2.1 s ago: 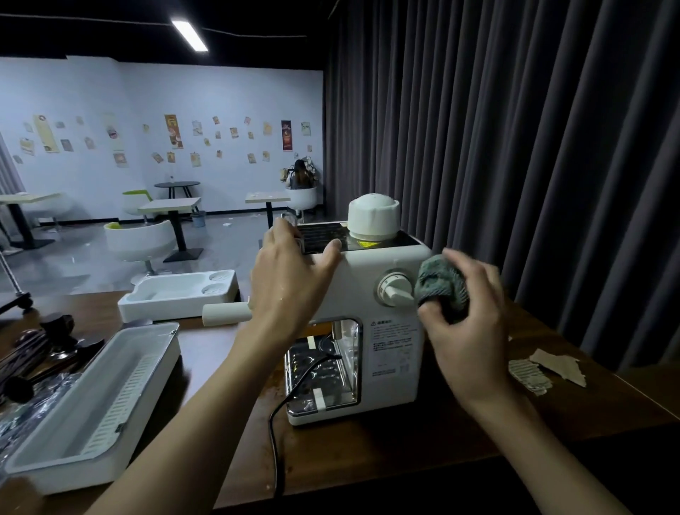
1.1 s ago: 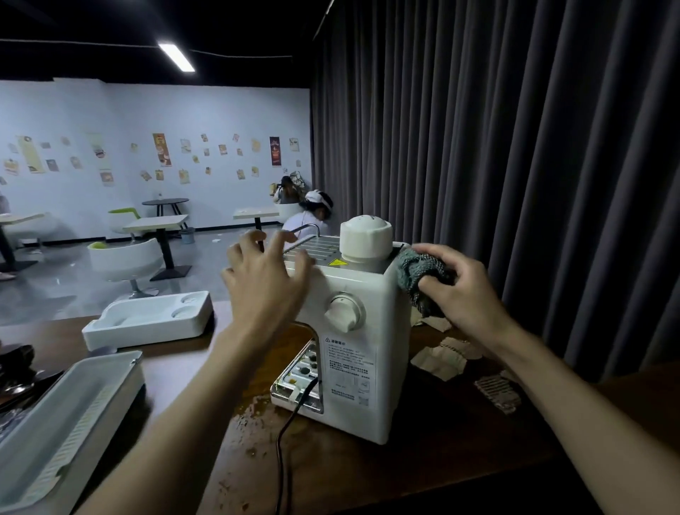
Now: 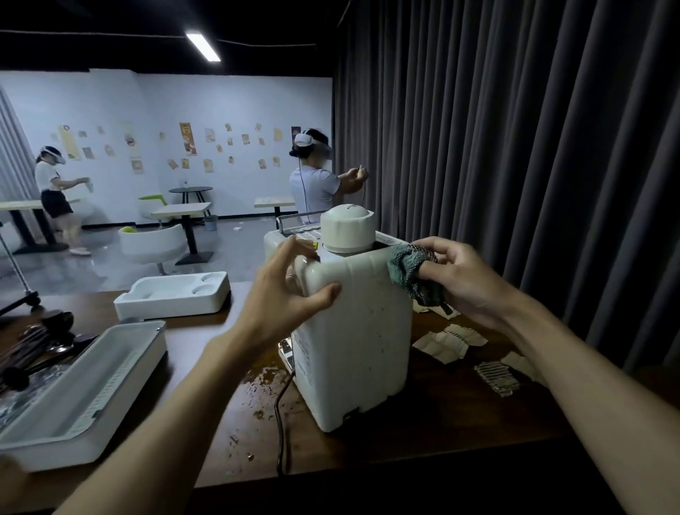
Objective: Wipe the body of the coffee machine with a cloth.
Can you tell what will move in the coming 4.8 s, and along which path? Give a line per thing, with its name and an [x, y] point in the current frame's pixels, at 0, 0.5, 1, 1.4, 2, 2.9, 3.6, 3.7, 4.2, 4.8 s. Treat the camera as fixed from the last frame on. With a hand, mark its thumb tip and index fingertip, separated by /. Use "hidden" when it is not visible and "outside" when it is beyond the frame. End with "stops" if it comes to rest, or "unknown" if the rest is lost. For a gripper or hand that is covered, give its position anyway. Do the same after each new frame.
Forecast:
green cloth: [414, 273] [411, 292] [390, 275] [363, 289] [336, 286] [333, 286] [341, 296] [355, 294] [361, 301] [382, 310]
left hand: [341, 286]/[320, 261] [322, 289]/[320, 253] [311, 285]/[316, 254] [303, 272]/[317, 253] [293, 271]/[316, 255] [295, 273]/[316, 254] [296, 275]/[315, 253] [295, 274]/[314, 251] [297, 274]/[315, 253] [298, 283]/[314, 254]
right hand: [407, 268]/[400, 250] [405, 290]/[398, 265] [382, 280]/[390, 259] [361, 287]/[375, 266] [326, 300]/[338, 275] [335, 285]/[335, 267] [333, 293]/[341, 279] [351, 290]/[357, 276] [360, 292]/[366, 284] [381, 303]/[388, 296]

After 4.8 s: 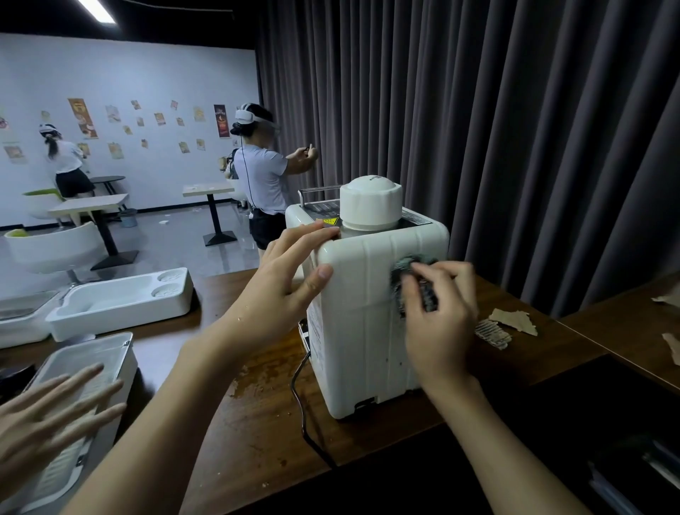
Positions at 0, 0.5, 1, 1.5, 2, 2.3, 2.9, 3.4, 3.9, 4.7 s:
green cloth: [414, 282] [356, 311] [437, 288] [375, 316] [435, 304] [367, 339] [424, 324] [388, 350] [396, 360] [405, 383]
left hand: [331, 263]/[336, 230] [335, 272]/[334, 232] [347, 273]/[352, 232] [345, 276]/[355, 231] [354, 272]/[351, 230] [355, 271]/[351, 230] [355, 271]/[351, 231] [355, 271]/[350, 232] [352, 269]/[350, 231] [357, 270]/[356, 228]
right hand: [413, 274]/[419, 267] [335, 319]/[354, 292] [419, 292]/[438, 272] [368, 327]/[372, 302] [419, 307]/[438, 292] [352, 348]/[365, 323] [408, 327]/[430, 312] [376, 356]/[389, 337] [386, 371]/[394, 358] [394, 385]/[402, 380]

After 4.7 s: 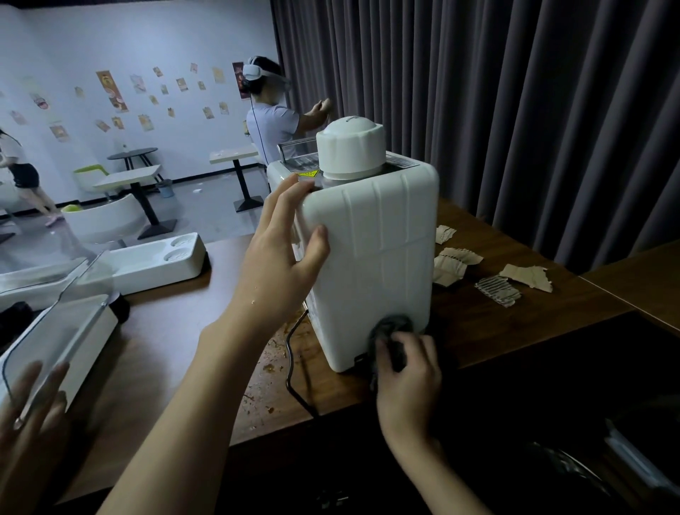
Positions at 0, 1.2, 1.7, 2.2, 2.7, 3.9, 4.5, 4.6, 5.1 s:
green cloth: [390, 341] [375, 348] [422, 336] [418, 331] [406, 337] [378, 354] [365, 348] [360, 351] [409, 311]
right hand: [379, 342]/[387, 338] [367, 350]/[375, 344] [416, 326]/[443, 306] [416, 321]/[443, 314] [404, 338]/[424, 318] [357, 371]/[365, 358] [348, 353]/[366, 338] [339, 361]/[356, 342] [387, 310]/[416, 293]

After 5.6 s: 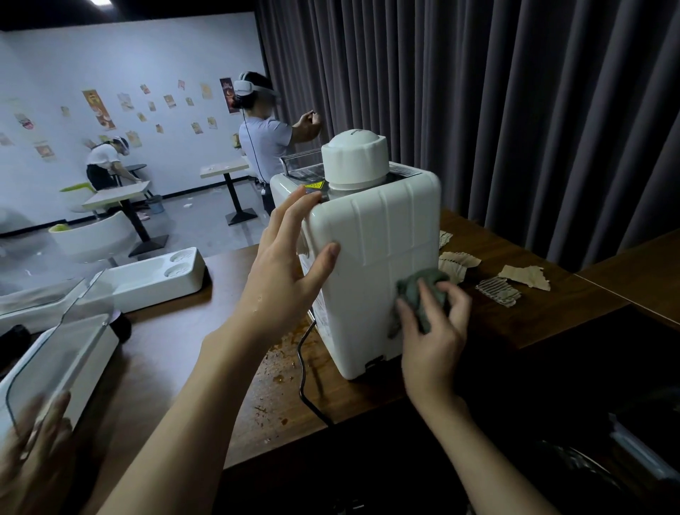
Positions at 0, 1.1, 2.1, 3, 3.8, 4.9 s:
white coffee machine: [359, 255] [359, 255] [359, 255] [359, 255] [360, 260] [335, 258]
green cloth: [421, 296] [403, 277] [379, 229] [422, 201] [430, 200] [369, 150]
left hand: [335, 243]/[324, 195] [337, 242]/[324, 193] [335, 272]/[310, 189] [337, 273]/[313, 190] [322, 276]/[302, 197] [346, 157]/[305, 138]
right hand: [400, 305]/[421, 282] [385, 282]/[401, 259] [380, 247]/[376, 211] [414, 207]/[422, 179] [413, 206]/[413, 175] [363, 156]/[356, 140]

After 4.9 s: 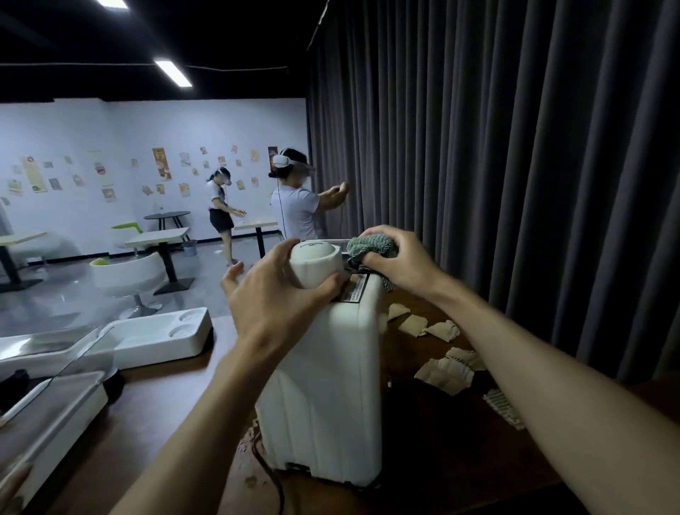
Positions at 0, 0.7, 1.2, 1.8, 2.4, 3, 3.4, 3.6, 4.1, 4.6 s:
white coffee machine: [324, 359] [320, 362] [318, 362] [315, 363] [305, 367] stops
green cloth: [372, 252] [376, 278] [373, 276] [373, 287] [359, 308] [368, 320] [371, 322] [375, 334] [365, 344] [372, 307]
left hand: [341, 268]/[309, 240] [317, 271]/[294, 238] [322, 261]/[293, 234] [284, 275]/[279, 238] [265, 296]/[267, 245] [253, 303]/[262, 250] [252, 303]/[261, 251] [251, 303]/[260, 250] [251, 305]/[260, 251] [254, 300]/[263, 250]
right hand: [366, 257]/[361, 241] [358, 284]/[366, 256] [364, 280]/[366, 256] [356, 277]/[357, 265] [346, 327]/[358, 292] [368, 331]/[376, 315] [373, 336]/[381, 311] [360, 349]/[381, 327] [360, 355]/[374, 333] [351, 327]/[381, 292]

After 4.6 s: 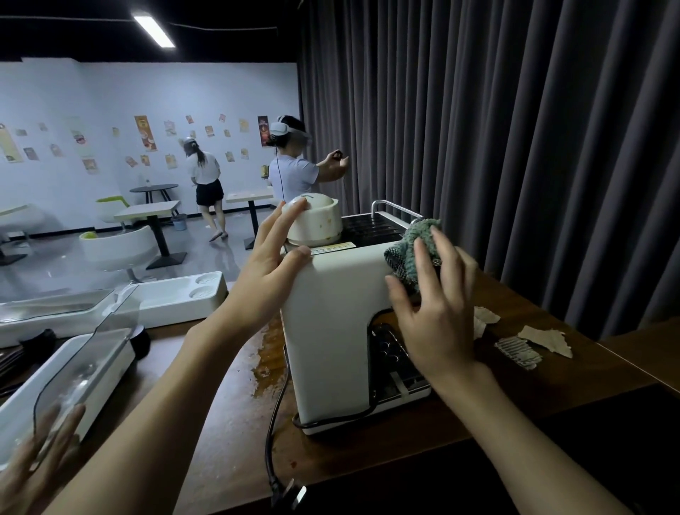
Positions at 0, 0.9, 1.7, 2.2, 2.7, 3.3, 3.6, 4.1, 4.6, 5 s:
green cloth: [413, 252] [376, 256] [379, 264] [419, 265] [426, 279] [372, 308] [340, 312] [316, 310] [364, 299] [350, 327]
left hand: [305, 244]/[310, 197] [298, 266]/[313, 240] [289, 261]/[296, 261] [295, 264]/[296, 258] [296, 264]/[296, 261] [297, 262]/[298, 259] [297, 262]/[296, 259] stops
right hand: [394, 270]/[422, 238] [376, 265]/[385, 243] [371, 274]/[385, 259] [411, 277]/[421, 258] [412, 288]/[426, 271] [375, 318]/[376, 297] [342, 328]/[339, 304] [332, 325]/[316, 312] [370, 318]/[362, 294] [357, 350]/[347, 326]

